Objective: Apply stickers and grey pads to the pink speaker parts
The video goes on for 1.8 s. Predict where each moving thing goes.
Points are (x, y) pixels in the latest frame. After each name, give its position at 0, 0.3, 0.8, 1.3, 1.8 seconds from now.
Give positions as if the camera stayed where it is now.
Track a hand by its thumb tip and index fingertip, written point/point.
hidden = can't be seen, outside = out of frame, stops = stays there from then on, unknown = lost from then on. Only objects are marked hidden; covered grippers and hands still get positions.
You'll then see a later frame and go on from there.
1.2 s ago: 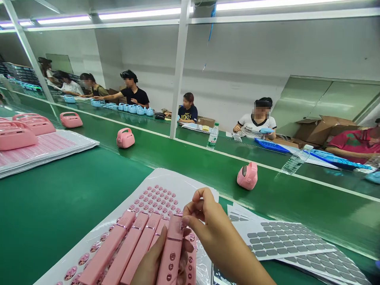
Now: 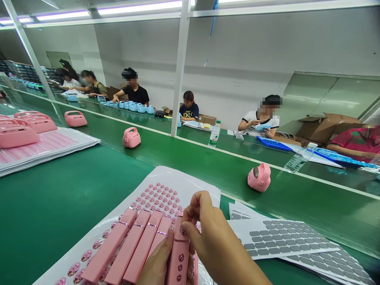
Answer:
long pink speaker part with buttons: (179, 255) (179, 253) (174, 249) (171, 260) (167, 273)
left hand: (180, 225)/(189, 234) (181, 228)/(188, 233) (176, 223)/(186, 221) unknown
right hand: (192, 228)/(189, 217) (191, 220)/(191, 214) (215, 190)/(216, 196) (242, 191)/(243, 196) (194, 238)/(185, 223)

